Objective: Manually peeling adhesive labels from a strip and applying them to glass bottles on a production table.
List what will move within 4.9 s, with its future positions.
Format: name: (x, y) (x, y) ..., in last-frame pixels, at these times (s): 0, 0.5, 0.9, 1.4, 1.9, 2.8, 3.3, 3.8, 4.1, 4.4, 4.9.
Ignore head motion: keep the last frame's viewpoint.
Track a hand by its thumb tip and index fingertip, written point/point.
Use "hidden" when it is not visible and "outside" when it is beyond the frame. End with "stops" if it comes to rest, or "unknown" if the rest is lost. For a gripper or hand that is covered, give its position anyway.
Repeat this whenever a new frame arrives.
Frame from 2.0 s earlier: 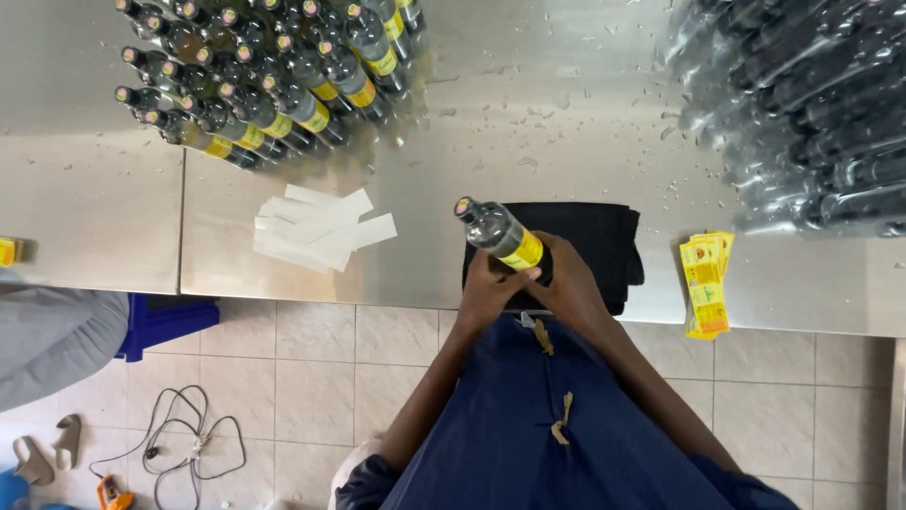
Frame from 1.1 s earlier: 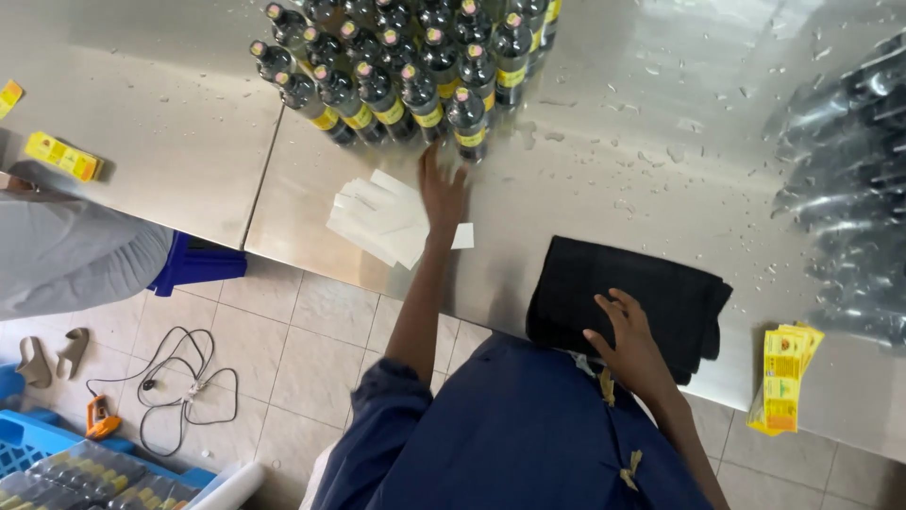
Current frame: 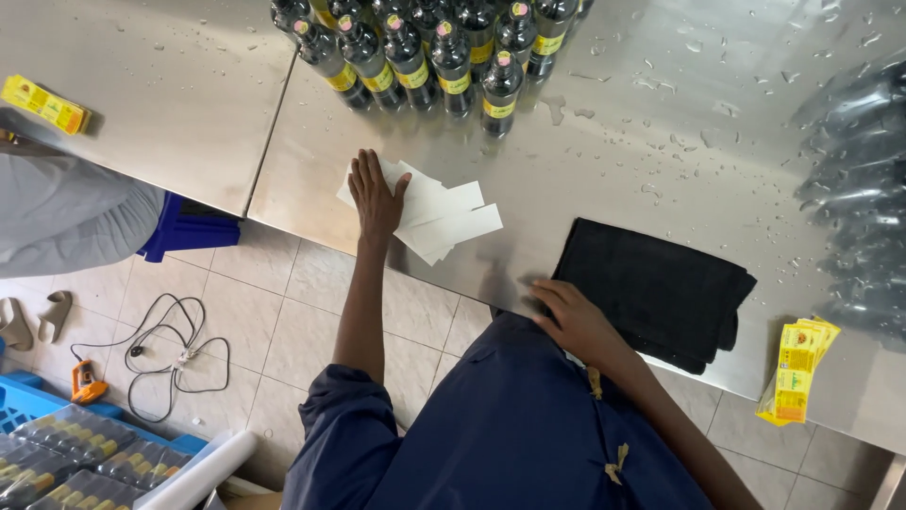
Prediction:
clear capped bottle: hidden hidden hidden hidden outside (764, 289) (671, 289) (668, 285) (682, 289) stops
pile of white backing papers: (422, 213) (426, 215) (468, 242) (481, 248) (493, 253) stops
left hand: (410, 174)/(370, 150) (417, 196)/(385, 173) (467, 237)/(438, 210) (440, 241)/(411, 215) (470, 243)/(468, 231) (670, 312)/(670, 290) (643, 293)/(654, 271) (630, 292)/(641, 268) (623, 305)/(631, 271) (597, 312)/(604, 284) (664, 315)/(662, 302)
right hand: (533, 314)/(527, 290) (454, 273)/(452, 227) (486, 287)/(489, 251) (517, 298)/(518, 261) outside (755, 297)/(762, 281) (657, 298)/(676, 282) (662, 295)/(688, 278) (690, 300)/(705, 282) (721, 323)/(733, 306) (797, 367)/(800, 366)

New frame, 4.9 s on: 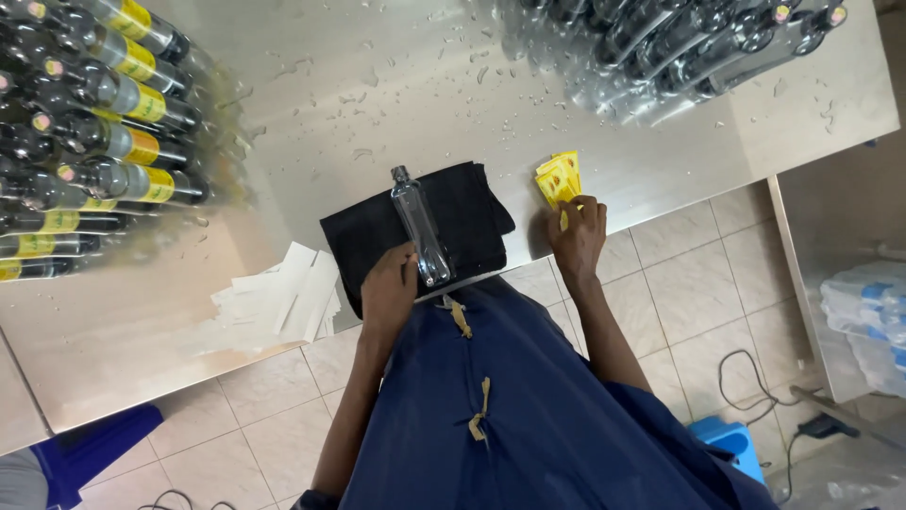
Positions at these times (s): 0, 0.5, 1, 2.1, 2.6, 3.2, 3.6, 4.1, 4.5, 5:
yellow adhesive label: (561, 191) (500, 241) (491, 251) (452, 212) (428, 231) (418, 222) (458, 210) (403, 240) (426, 243) (422, 219)
left hand: (414, 257)/(414, 245) (467, 215)/(466, 197) (462, 224)/(460, 206) (412, 252)/(418, 239) (408, 250)/(415, 229) (238, 309)/(245, 300) (299, 288)/(282, 276) (393, 262)/(371, 236) (401, 251)/(401, 249) (402, 224)/(401, 231)
right hand: (559, 209)/(560, 207) (499, 235)/(502, 207) (471, 215)/(469, 207) (482, 203)/(478, 202) (417, 248)/(412, 240) (474, 205)/(468, 202) (486, 206)/(482, 198) (422, 275)/(419, 274) (443, 240)/(452, 244) (443, 217)/(447, 214)

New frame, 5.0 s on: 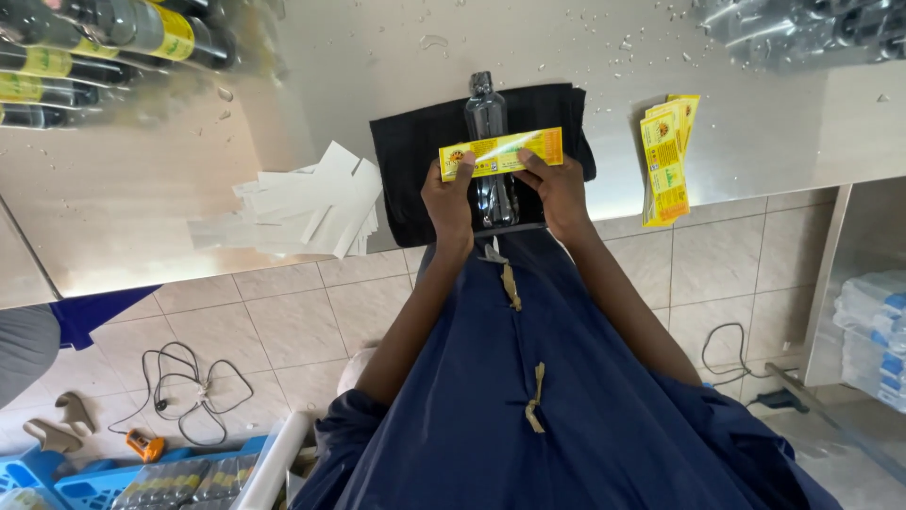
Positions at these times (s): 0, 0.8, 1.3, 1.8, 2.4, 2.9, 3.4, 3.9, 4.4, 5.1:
clear capped bottle: (490, 149) (490, 149) (490, 149) (490, 149) (490, 149) (490, 149) (497, 148) (526, 124) (508, 151) (469, 174)
yellow adhesive label: (501, 153) (508, 151) (509, 154) (510, 156) (508, 155) (503, 156) (505, 167) (544, 174) (540, 193) (504, 197)
left hand: (474, 153)/(467, 159) (476, 154)/(470, 158) (477, 156)/(469, 159) (477, 158)/(469, 156) (478, 159)/(468, 158) (476, 156)/(466, 159) (475, 156)/(465, 156) (488, 176)/(480, 162) (465, 169)/(485, 130) (474, 142)/(430, 119)
right hand: (521, 153)/(523, 147) (528, 150)/(530, 149) (528, 151)/(530, 151) (528, 153)/(530, 151) (526, 152)/(528, 150) (512, 153)/(517, 150) (504, 208)/(508, 170) (494, 209)/(510, 163) (490, 218)/(512, 181) (494, 222)/(522, 164)

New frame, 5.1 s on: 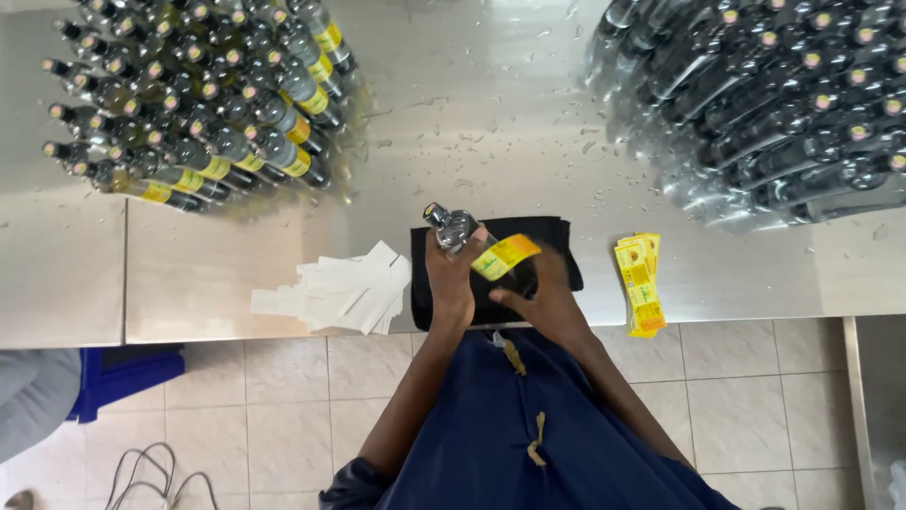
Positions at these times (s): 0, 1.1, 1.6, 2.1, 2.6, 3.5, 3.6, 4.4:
clear capped bottle: (481, 251) (412, 264) (325, 259) (259, 180) (278, 147) stops
clear capped bottle: hidden hidden hidden hidden hidden (690, 53) (688, 49) (516, 252)
yellow adhesive label: (503, 258) (433, 274) (337, 263) (270, 190) (288, 159) (294, 155) stops
left hand: (486, 232)/(458, 219) (441, 261)/(407, 238) (343, 249)/(307, 233) (307, 179)/(238, 169) (344, 153)/(260, 168) (479, 282)/(447, 244) (482, 295)/(462, 260) (456, 291)/(460, 275)
right hand: (498, 297)/(522, 257) (433, 290)/(437, 248) (399, 299)/(407, 261) (492, 317)/(504, 293) (493, 319)/(502, 295) (679, 44)/(749, 6) (675, 38)/(734, 4) (509, 220)/(535, 206)

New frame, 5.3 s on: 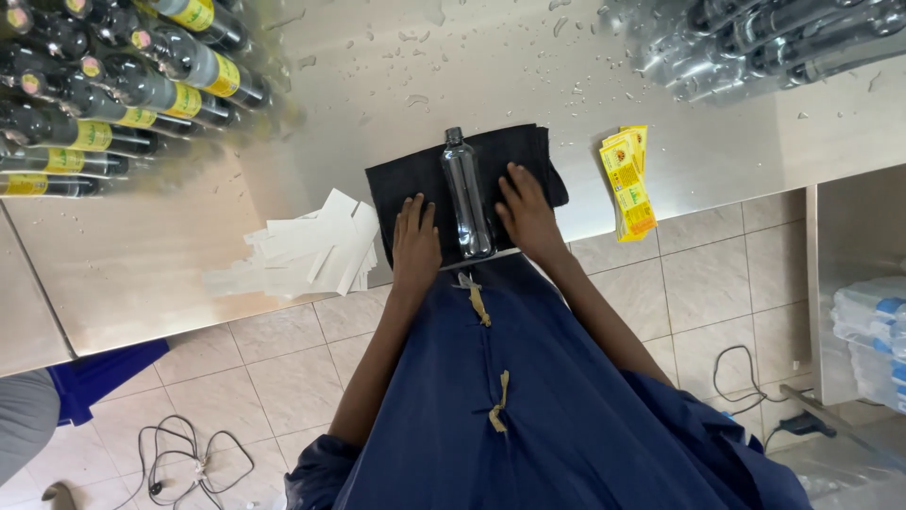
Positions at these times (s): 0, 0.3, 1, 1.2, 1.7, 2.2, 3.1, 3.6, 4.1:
yellow adhesive label: (627, 184) (627, 184) (599, 188) (579, 199) (573, 226) (556, 197) (510, 202) (446, 203) (522, 169)
white backing strip: hidden hidden hidden hidden hidden hidden hidden (390, 211) (306, 239)
left hand: (435, 229)/(432, 205) (432, 230)/(430, 207) (529, 207)/(525, 182) (563, 184)/(556, 158) (559, 190)/(547, 175) (506, 184)/(506, 163) (510, 230)/(503, 190) (346, 223)/(348, 203) (286, 263)/(255, 266)
right hand: (497, 200)/(499, 175) (532, 205)/(537, 191) (624, 181)/(621, 176) (596, 186)/(593, 173) (558, 204)/(559, 189) (591, 198)/(587, 189) (507, 214)/(507, 204) (484, 210)/(479, 201) (548, 176)/(544, 167)

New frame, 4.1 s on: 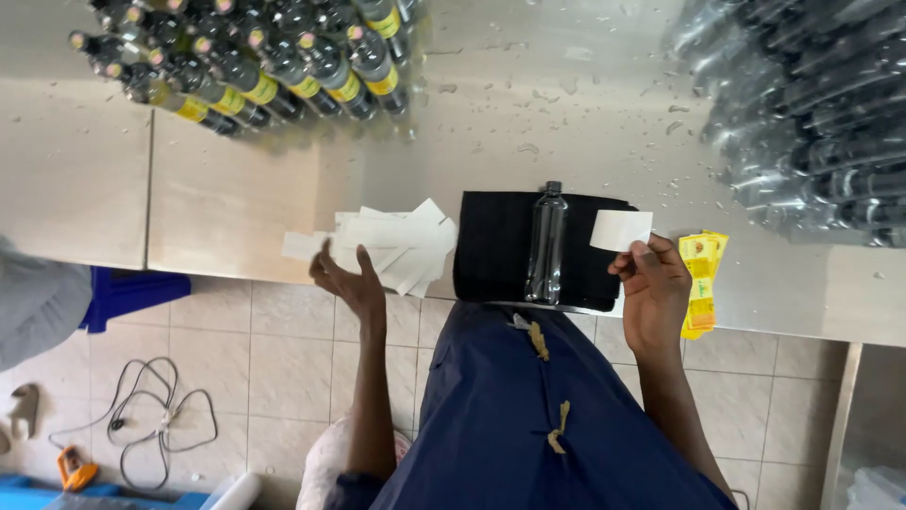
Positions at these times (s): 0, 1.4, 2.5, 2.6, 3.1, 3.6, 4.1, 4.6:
yellow adhesive label: (620, 231) (626, 249) (551, 242) (546, 243) stops
left hand: (364, 248)/(338, 241) (596, 258)/(591, 241) (538, 243)/(526, 241) (535, 244)/(523, 241) (532, 243)/(522, 242) stops
right hand: (642, 244)/(640, 236) (601, 279)/(604, 249) (561, 245)/(562, 246) (558, 245)/(560, 246) stops

